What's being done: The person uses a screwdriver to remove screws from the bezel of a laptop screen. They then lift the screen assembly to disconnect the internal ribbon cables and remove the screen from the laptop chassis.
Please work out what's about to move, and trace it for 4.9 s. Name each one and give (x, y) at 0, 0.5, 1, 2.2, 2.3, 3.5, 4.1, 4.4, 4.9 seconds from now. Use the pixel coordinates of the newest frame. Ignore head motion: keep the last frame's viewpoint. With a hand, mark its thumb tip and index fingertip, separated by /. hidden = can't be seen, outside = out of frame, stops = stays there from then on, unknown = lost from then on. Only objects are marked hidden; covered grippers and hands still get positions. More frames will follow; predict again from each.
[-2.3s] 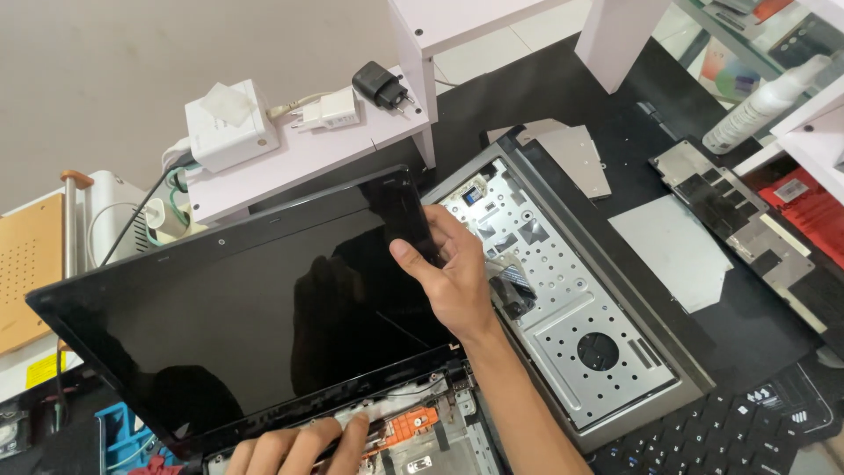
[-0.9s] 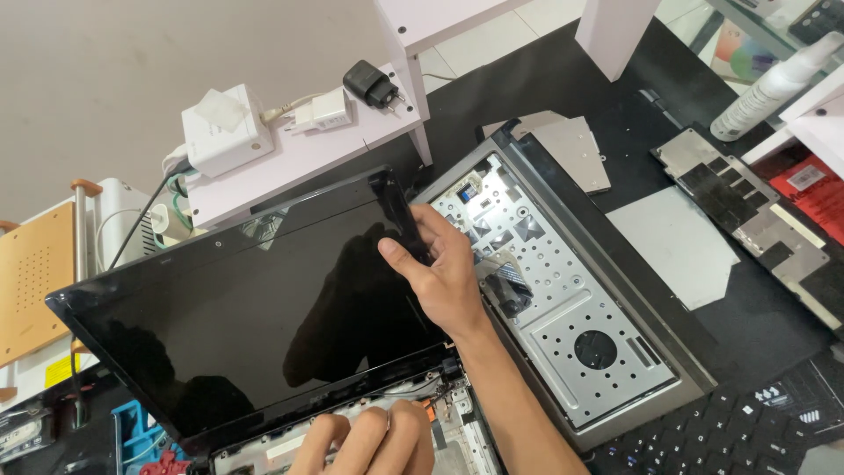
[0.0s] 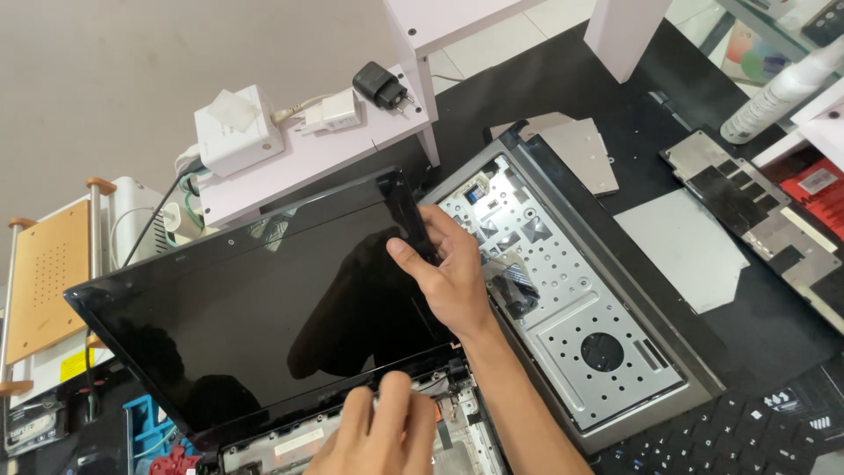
left hand: (400, 425)/(401, 428) (416, 422)/(376, 423) (387, 423)/(389, 422) (414, 424)/(396, 426) (423, 431)/(399, 430) (444, 431)/(428, 433) (446, 435)/(430, 448) (437, 416)/(434, 409) (433, 429)/(440, 410)

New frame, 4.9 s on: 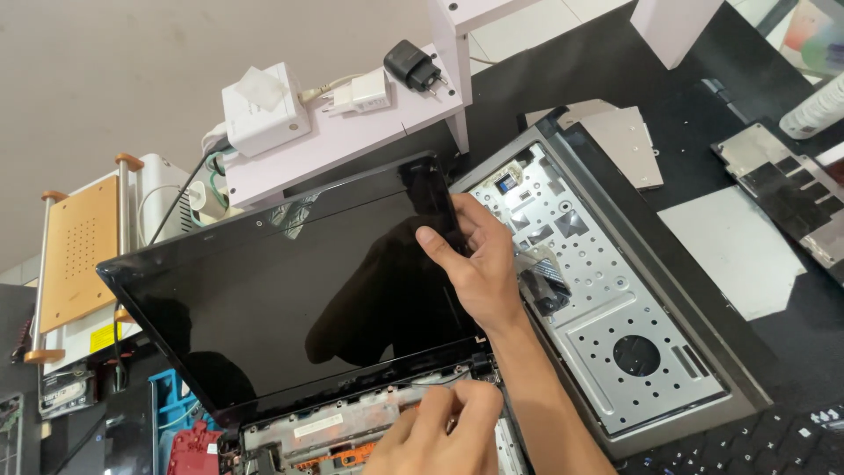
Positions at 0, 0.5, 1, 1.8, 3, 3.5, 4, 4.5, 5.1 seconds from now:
black Acer laptop screen assembly: (311, 293) (312, 291) (312, 303) (303, 310) (317, 298) stops
thin black-handled screwdriver: hidden (371, 399) (342, 383) (304, 388) (288, 374) (278, 380) stops
left hand: (456, 420)/(465, 402) (333, 408)/(330, 402) (291, 402)/(294, 403) (271, 408)/(268, 406) (260, 404)/(252, 390) (253, 410)/(243, 399) (261, 406)/(248, 395) stops
right hand: (421, 231)/(423, 211) (421, 232)/(425, 211) (409, 233)/(416, 211) (388, 249)/(384, 212) (343, 343)/(339, 323) (333, 353)/(326, 336) stops

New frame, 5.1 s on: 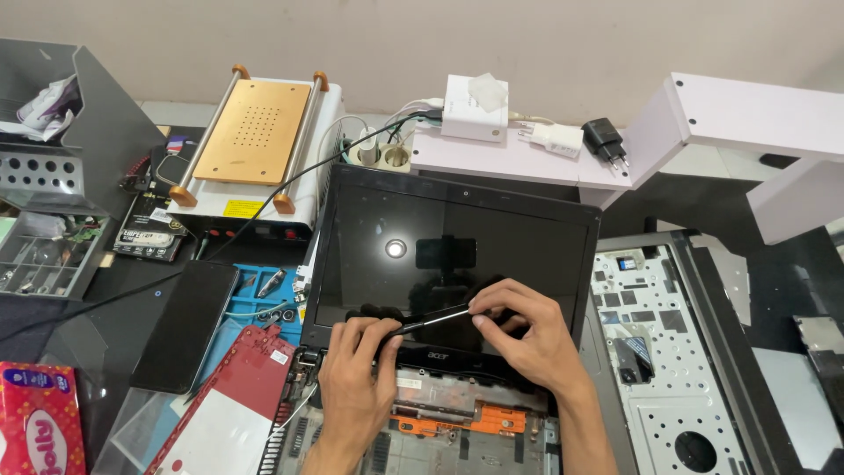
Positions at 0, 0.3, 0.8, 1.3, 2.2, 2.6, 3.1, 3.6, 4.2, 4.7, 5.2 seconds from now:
thin black-handled screwdriver: (422, 323) (425, 324) (421, 324) (427, 328) (435, 320) (431, 320) (432, 320) (430, 320) (374, 302) (356, 300) (263, 303)
left hand: (396, 340)/(394, 325) (399, 340)/(395, 326) (398, 342)/(396, 330) (401, 344)/(399, 332) (400, 339)/(398, 332) (399, 338)/(396, 329) (401, 339)/(399, 328) (402, 339)/(400, 325) (365, 328)/(366, 324) (347, 333)/(355, 331) (270, 334)/(291, 331)
right hand: (479, 320)/(474, 312) (480, 322)/(474, 312) (479, 319)/(475, 313) (484, 320)/(479, 316) (511, 291)/(512, 287) (514, 295)/(511, 286) (511, 295)/(506, 290) (511, 299)/(505, 289) (504, 299)/(498, 280) (438, 315)/(433, 303) (370, 393)/(368, 374)

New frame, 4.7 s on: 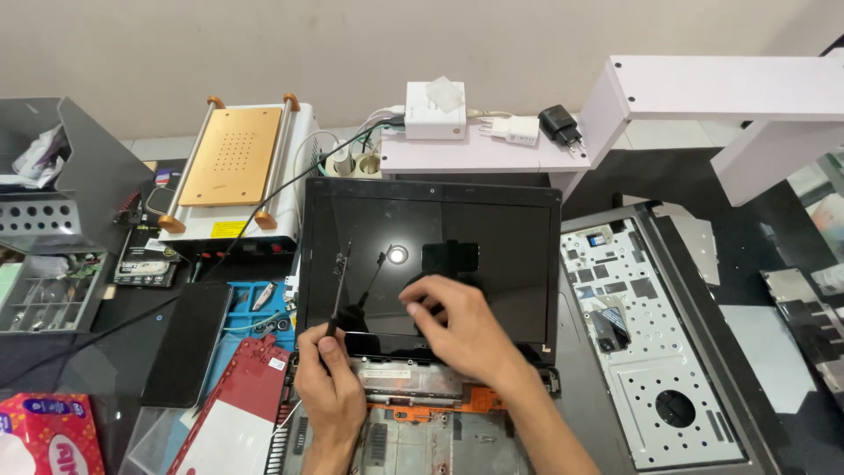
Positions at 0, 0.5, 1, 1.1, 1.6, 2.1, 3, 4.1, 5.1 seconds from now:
black Acer laptop screen assembly: (429, 272) (429, 272) (429, 272) (429, 272) (429, 272) (429, 272) (429, 272) (441, 277) (442, 286)
thin black-handled screwdriver: (336, 303) (245, 315) (228, 342) (218, 369) (187, 391) (260, 343) (272, 332) (270, 334) (269, 350)
left hand: (330, 335)/(339, 333) (254, 343)/(275, 339) (186, 367)/(186, 356) (172, 395)/(171, 378) (139, 431)/(130, 432) (278, 364)/(271, 383) (295, 362)/(280, 378) (295, 364)/(284, 372) (287, 374)/(261, 388)
right hand: (411, 309)/(407, 298) (355, 389)/(352, 371) (348, 402)/(345, 374) (348, 401)/(344, 374) (369, 400)/(327, 388) (367, 398)/(327, 384) (365, 403)/(329, 385) (537, 233)/(553, 222) (553, 250)/(587, 251)

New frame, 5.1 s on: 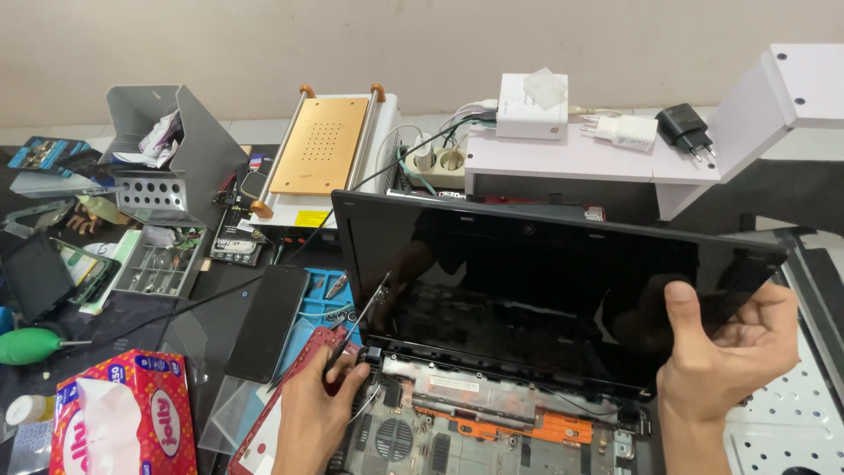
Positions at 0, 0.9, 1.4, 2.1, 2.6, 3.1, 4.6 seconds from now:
black Acer laptop screen assembly: (527, 297) (536, 345) (539, 354) (534, 362) (534, 364) hidden (547, 360)
thin black-handled screwdriver: (347, 339) (359, 358) (361, 358) (363, 368) (369, 369) (367, 366) (369, 361)
left hand: (362, 365)/(337, 375) (361, 370)/(350, 365) (361, 369)/(352, 367) (356, 375)/(349, 361) (361, 376)/(353, 363) (359, 374)/(353, 360) (361, 362)/(346, 368)
right hand: (677, 276)/(723, 281) (723, 369)/(774, 368) (797, 436)/(794, 422) (701, 393)/(690, 390) (694, 406)/(698, 396) unknown

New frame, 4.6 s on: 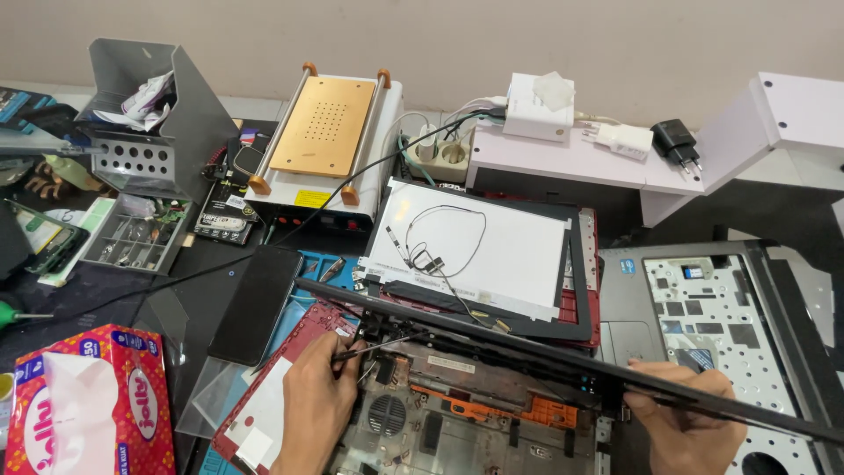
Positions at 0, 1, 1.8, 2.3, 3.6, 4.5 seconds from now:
black Acer laptop screen assembly: (534, 356) (525, 340) (526, 335) (529, 337) (523, 343) (519, 353)
thin black-handled screwdriver: (365, 350) (368, 353) (370, 357) (352, 371) (317, 352) hidden
left hand: (357, 350)/(342, 356) (357, 355)/(346, 355) (360, 351)/(350, 356) (348, 377)/(317, 373) (287, 369)/(292, 336) (333, 371)/(333, 340)
right hand: (634, 385)/(663, 392) (631, 385)/(656, 365) (616, 378)/(657, 362) (610, 381)/(651, 358) (607, 385)/(652, 365) (608, 390)/(643, 368)

